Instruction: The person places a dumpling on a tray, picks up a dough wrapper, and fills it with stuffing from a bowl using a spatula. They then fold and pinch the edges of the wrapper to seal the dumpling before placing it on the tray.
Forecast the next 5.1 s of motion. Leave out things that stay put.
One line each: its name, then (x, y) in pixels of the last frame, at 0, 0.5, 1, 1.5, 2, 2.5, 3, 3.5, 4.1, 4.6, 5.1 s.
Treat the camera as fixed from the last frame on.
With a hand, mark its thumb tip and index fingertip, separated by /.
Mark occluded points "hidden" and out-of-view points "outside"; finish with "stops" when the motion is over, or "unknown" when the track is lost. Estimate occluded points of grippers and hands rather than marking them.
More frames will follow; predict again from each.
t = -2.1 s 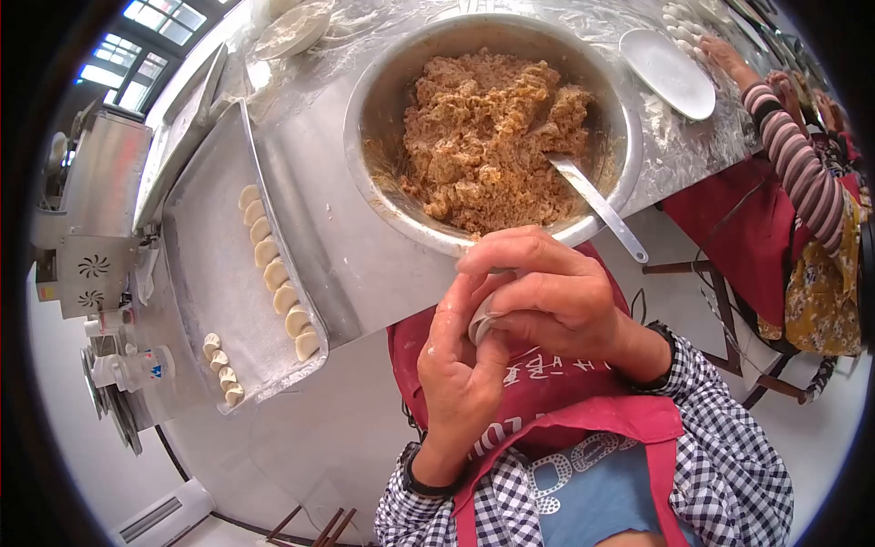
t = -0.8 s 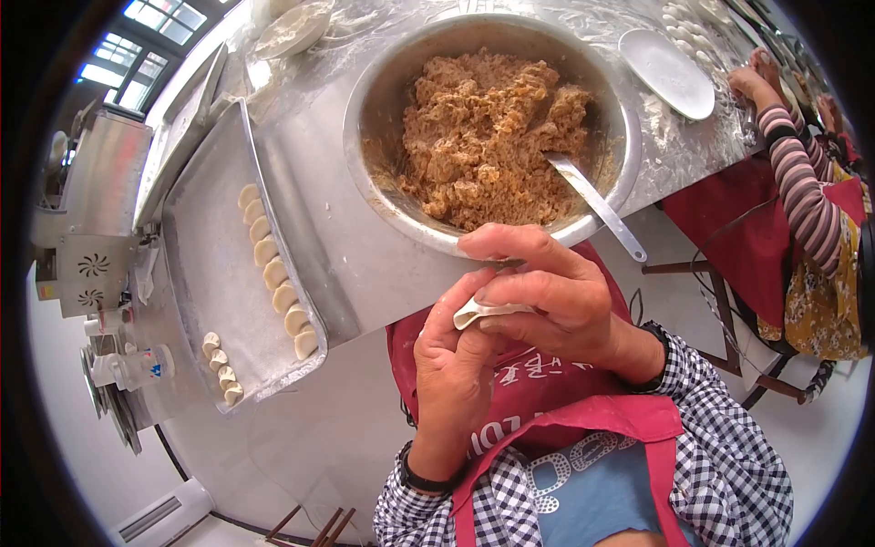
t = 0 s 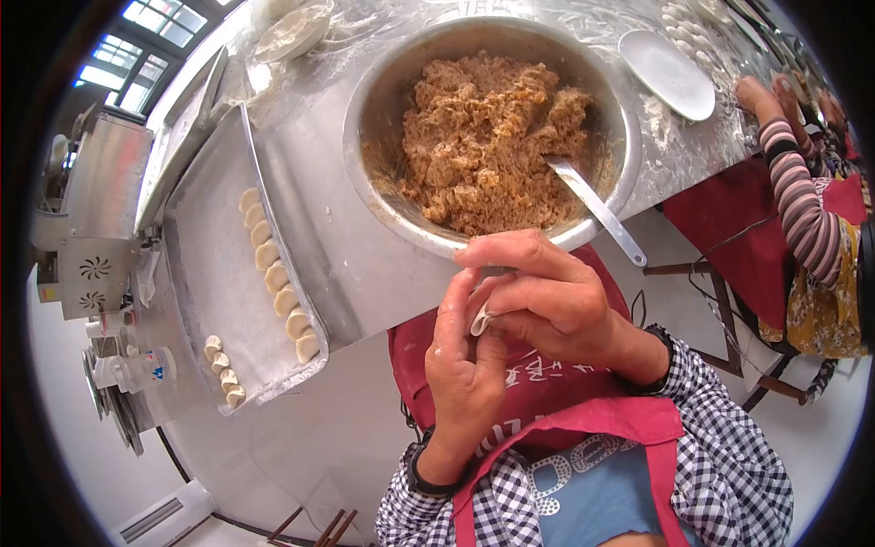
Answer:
folded white dumpling: (484, 319) (483, 315) (493, 323) (501, 318) (510, 326) (516, 323) (521, 333) (502, 332) (502, 313) (502, 326) (496, 313)
left hand: (495, 322)/(465, 268) (488, 321)/(470, 273) (495, 326)/(462, 268) (474, 324)/(496, 283) (450, 319)/(499, 291) (435, 318)/(497, 293) (450, 324)/(505, 293) (453, 318)/(506, 290) (467, 313)/(494, 280) stops
right hand: (497, 313)/(496, 304) (492, 320)/(496, 307) (502, 323)/(500, 312) (496, 323)/(508, 304) (495, 345)/(488, 313) (498, 336)/(497, 320) (497, 348)/(508, 333) (506, 351)/(503, 329) (501, 340)/(500, 325) stops

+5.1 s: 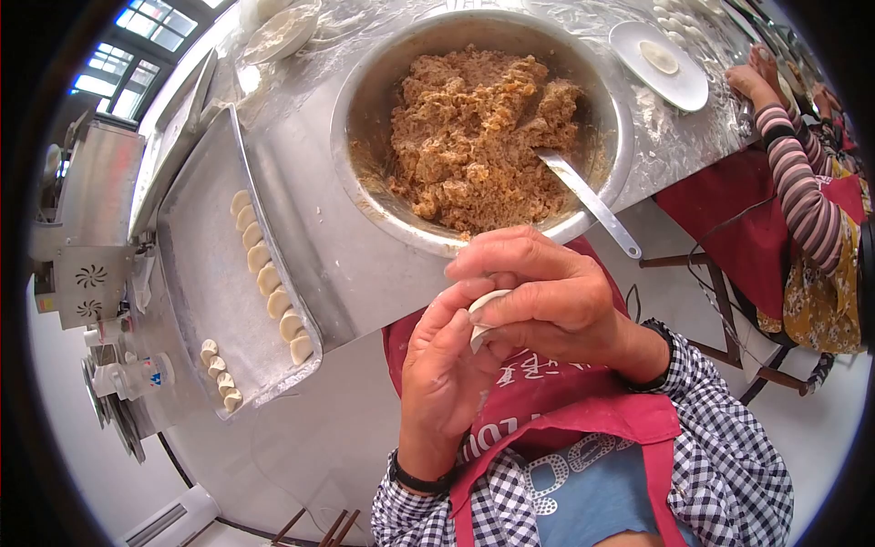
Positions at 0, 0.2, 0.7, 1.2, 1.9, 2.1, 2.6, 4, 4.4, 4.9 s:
folded white dumpling: (488, 309) (484, 316) (459, 321) (450, 319) (450, 331) (459, 321) (465, 323) (489, 307) (488, 320) (498, 331)
left hand: (461, 312)/(487, 276) (453, 315)/(483, 280) (416, 305)/(450, 258) (410, 297)/(446, 258) (413, 295)/(451, 269) (410, 298)/(451, 270) (414, 301)/(449, 270) (435, 284)/(504, 262) (450, 289)/(505, 257) (448, 280)/(514, 263)
right hand: (491, 332)/(490, 324) (488, 336)/(492, 328) (442, 333)/(436, 298) (438, 331)/(434, 291) (457, 347)/(445, 304) (452, 336)/(444, 303) (455, 330)/(465, 310) (490, 342)/(496, 324) (498, 335)/(499, 319) (498, 346)/(496, 321)

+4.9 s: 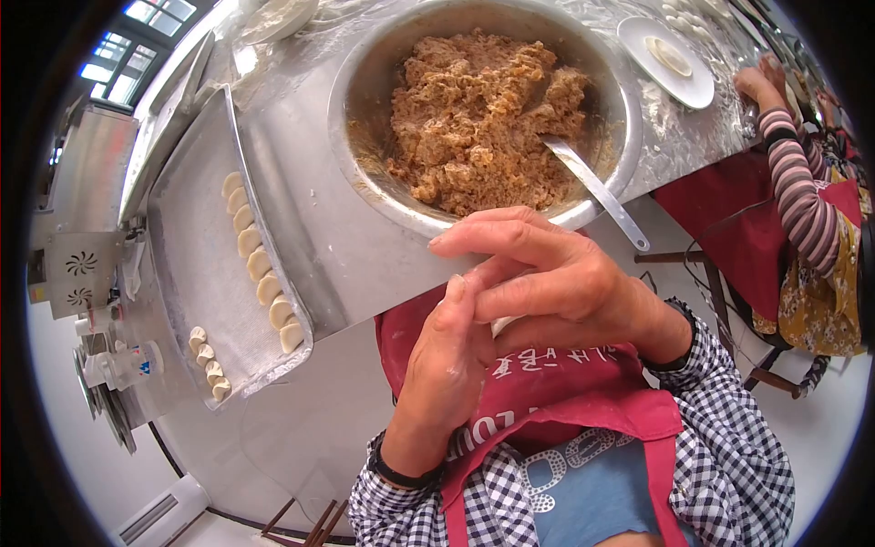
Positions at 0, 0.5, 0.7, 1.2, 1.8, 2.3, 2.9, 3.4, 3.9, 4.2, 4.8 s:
folded white dumpling: (502, 323) (502, 332) (499, 331) (504, 312) (491, 314) (286, 347) (135, 225) (209, 167) (218, 165) (226, 163) (226, 163)
left hand: (451, 266)/(518, 251) (440, 273)/(523, 261) (441, 275)/(523, 263) (416, 272)/(503, 244) (402, 279)/(478, 247) (314, 310)/(340, 259) (163, 209)/(165, 195) (228, 167)/(229, 156) (228, 165)/(237, 152) (220, 169)/(220, 158) (201, 302)/(208, 271)
right hand: (501, 338)/(500, 312) (507, 346)/(515, 318) (507, 348)/(502, 326) (490, 327)/(480, 298) (478, 334)/(464, 275) (431, 352)/(415, 286) (527, 360)/(519, 347) (697, 284)/(697, 258) (712, 205)/(713, 182) (728, 126)/(725, 107) (661, 57)/(655, 50)

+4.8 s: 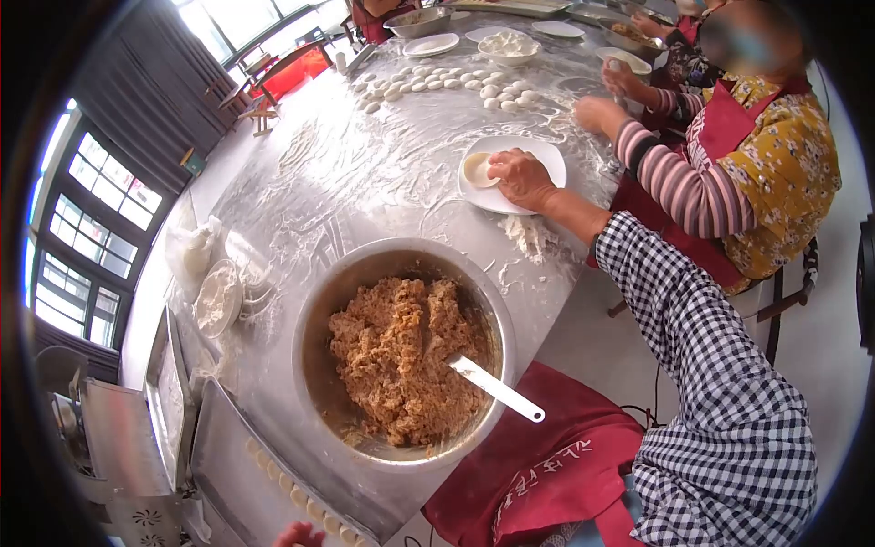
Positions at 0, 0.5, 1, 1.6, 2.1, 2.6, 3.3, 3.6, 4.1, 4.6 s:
round dough wrapper: (479, 170) (486, 186) (464, 258) (421, 486) (430, 496) (430, 499) (434, 494) (436, 482) (435, 477) (425, 483)
flat metal spatula: (498, 388) (498, 388) (498, 388) (486, 383) (488, 353) (452, 414) (455, 410) (472, 391) (473, 408) (458, 471)
left hand: outside/(293, 529) (385, 540)/(376, 525) (422, 485)/(434, 452) (402, 488)/(411, 453) (415, 497)/(413, 480) (420, 496)/(414, 480) (419, 493)/(414, 474) (409, 485)/(416, 463) (404, 482)/(412, 457) (397, 489)/(407, 461)
right hand: (501, 180)/(493, 179) (487, 167)/(489, 169) (478, 220)/(469, 224) (518, 397)/(502, 400) (486, 373)/(475, 369) (463, 424)/(454, 422) (455, 423)/(443, 420) (474, 397)/(463, 393) (475, 414)/(465, 412) (487, 485)/(471, 481)

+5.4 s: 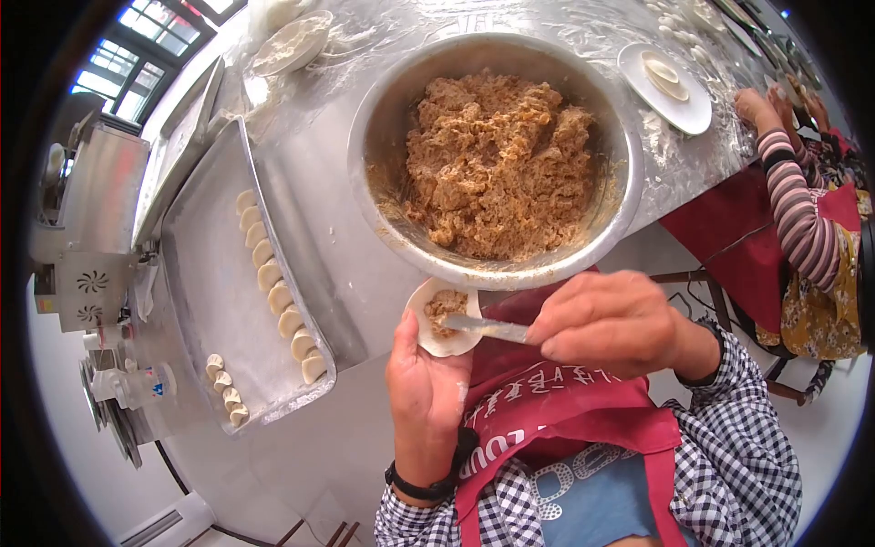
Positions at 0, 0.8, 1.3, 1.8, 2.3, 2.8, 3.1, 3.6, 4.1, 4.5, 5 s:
round dough wrapper: (444, 316) (452, 317) (456, 317) (459, 320) (445, 320) (452, 330) (450, 327) (465, 351) (485, 360) (498, 364) (492, 373)
flat metal spatula: (517, 332) (551, 258) (560, 253) (525, 319) (536, 333) (542, 311) (605, 223) (599, 243) stops
right hand: (563, 357)/(556, 341) (585, 265)/(577, 252) (581, 257)/(574, 248) (573, 333)/(565, 320) (574, 331)/(564, 322) (588, 292)/(570, 287) (646, 235)/(643, 224) (595, 337)/(597, 295) (534, 367)/(538, 347) (524, 375)/(531, 361) (516, 361)/(527, 343)

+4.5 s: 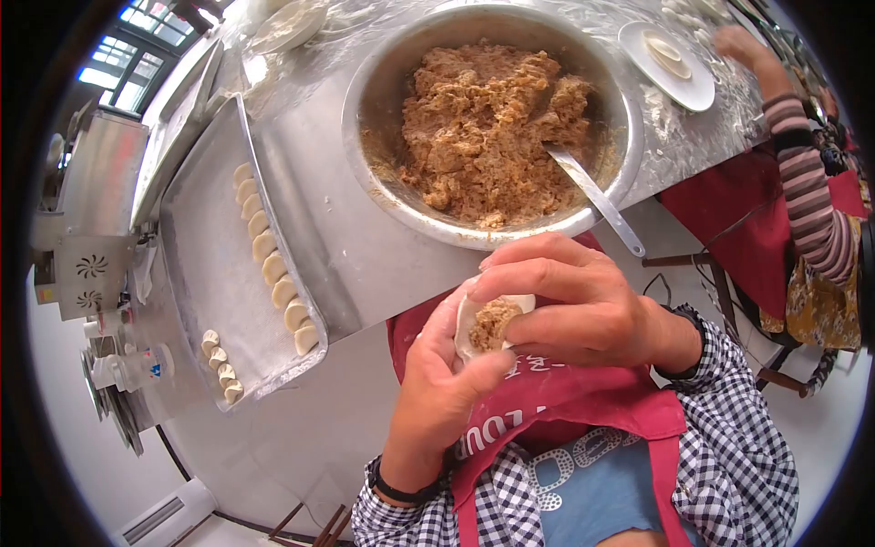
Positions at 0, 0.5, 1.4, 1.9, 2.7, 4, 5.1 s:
round dough wrapper: (492, 325) (485, 334) (474, 329) (483, 326) (498, 324) (491, 323) (445, 326)
flat metal spatula: (596, 200) (596, 200) (596, 200) (608, 180) (616, 299) (616, 283) (598, 189)
left hand: (505, 342)/(492, 278) (511, 351)/(495, 291) (504, 336)/(484, 291) (505, 334)/(495, 293) (524, 340)/(510, 288) (512, 327)/(503, 286) (458, 355)/(432, 294)
right hand: (519, 337)/(527, 321) (510, 319)/(522, 299) (628, 309)/(655, 240) (600, 191)/(599, 179) (639, 311)/(637, 290) (629, 293)/(634, 277) (535, 323)/(556, 287)

